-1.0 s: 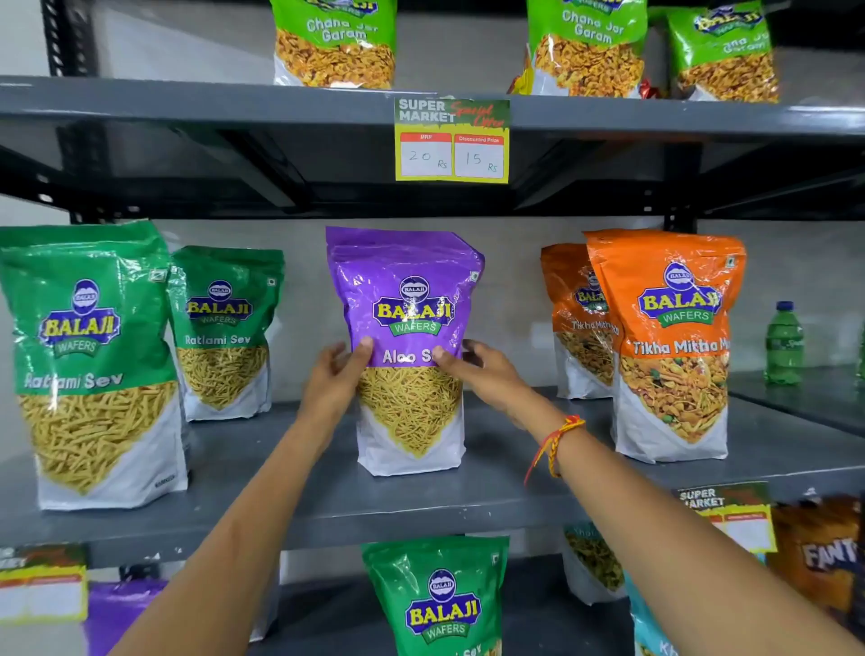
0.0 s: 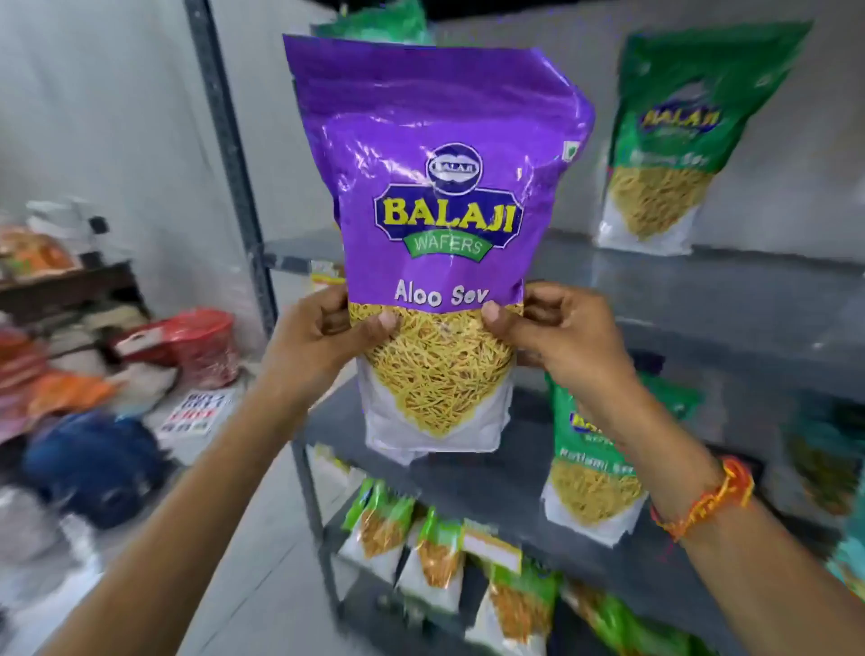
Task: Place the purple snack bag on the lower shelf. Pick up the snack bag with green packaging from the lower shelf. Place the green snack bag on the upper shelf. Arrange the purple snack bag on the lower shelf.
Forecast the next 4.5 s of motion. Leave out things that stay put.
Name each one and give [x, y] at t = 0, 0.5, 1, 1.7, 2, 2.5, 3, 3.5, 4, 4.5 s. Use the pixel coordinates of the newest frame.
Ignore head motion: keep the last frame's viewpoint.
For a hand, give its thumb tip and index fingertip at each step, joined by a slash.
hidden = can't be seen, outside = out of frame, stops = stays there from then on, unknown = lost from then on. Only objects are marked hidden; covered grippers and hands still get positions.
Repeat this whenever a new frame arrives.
purple Aloo Sev snack bag: [439, 250] [429, 436] [466, 413] [472, 406] stops
green Ratlami Sev snack bag: [605, 453] [605, 453] [605, 453] [605, 453] [596, 446] [654, 465] [736, 192] [667, 158] stops
left hand: [400, 328]/[398, 300] [412, 474]/[406, 457] [446, 442]/[442, 427] [545, 488]/[529, 451] [565, 500]/[557, 477] [604, 529]/[607, 497] [642, 335]/[649, 292] [613, 235]/[616, 217] [617, 265]/[616, 246] [613, 273]/[610, 253]
right hand: [484, 315]/[479, 300] [463, 469]/[461, 451] [483, 439]/[485, 428] [630, 481]/[662, 478] [610, 512]/[621, 494] [664, 549]/[681, 525] [768, 333]/[768, 303] [677, 222]/[691, 217] [655, 278]/[676, 257] [651, 288]/[672, 270]

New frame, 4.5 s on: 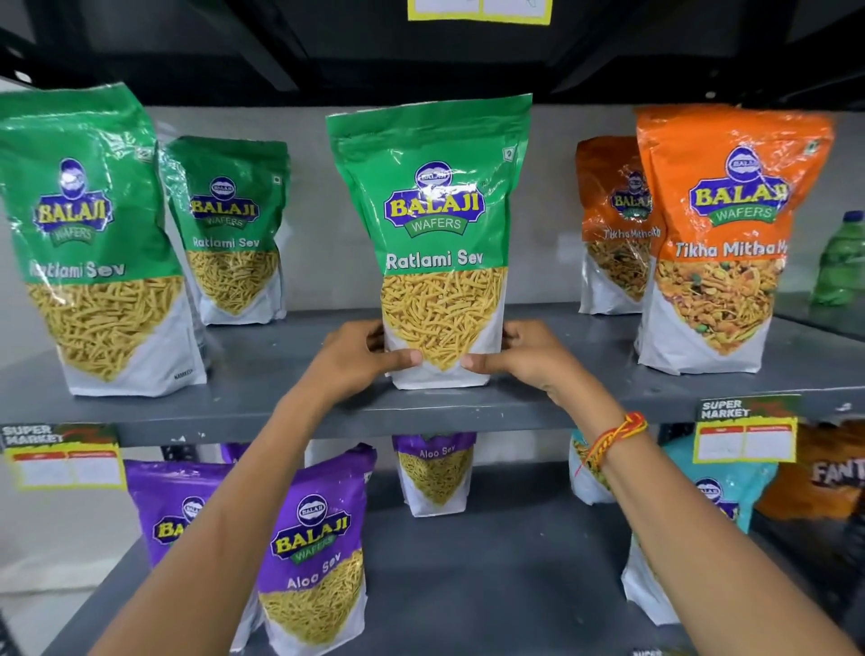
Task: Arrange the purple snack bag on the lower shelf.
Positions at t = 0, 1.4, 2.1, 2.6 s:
purple Aloo Sev snack bag: [314, 552] [361, 537] [441, 516] [448, 536]
green Ratlami Sev snack bag: [437, 243] [441, 289] stops
left hand: [423, 359]/[415, 337] [345, 613]/[321, 565] [436, 574]/[410, 537] [439, 597]/[419, 569]
right hand: [458, 366]/[469, 342] [391, 598]/[386, 567] [457, 569]/[467, 541] [470, 591]/[476, 578]

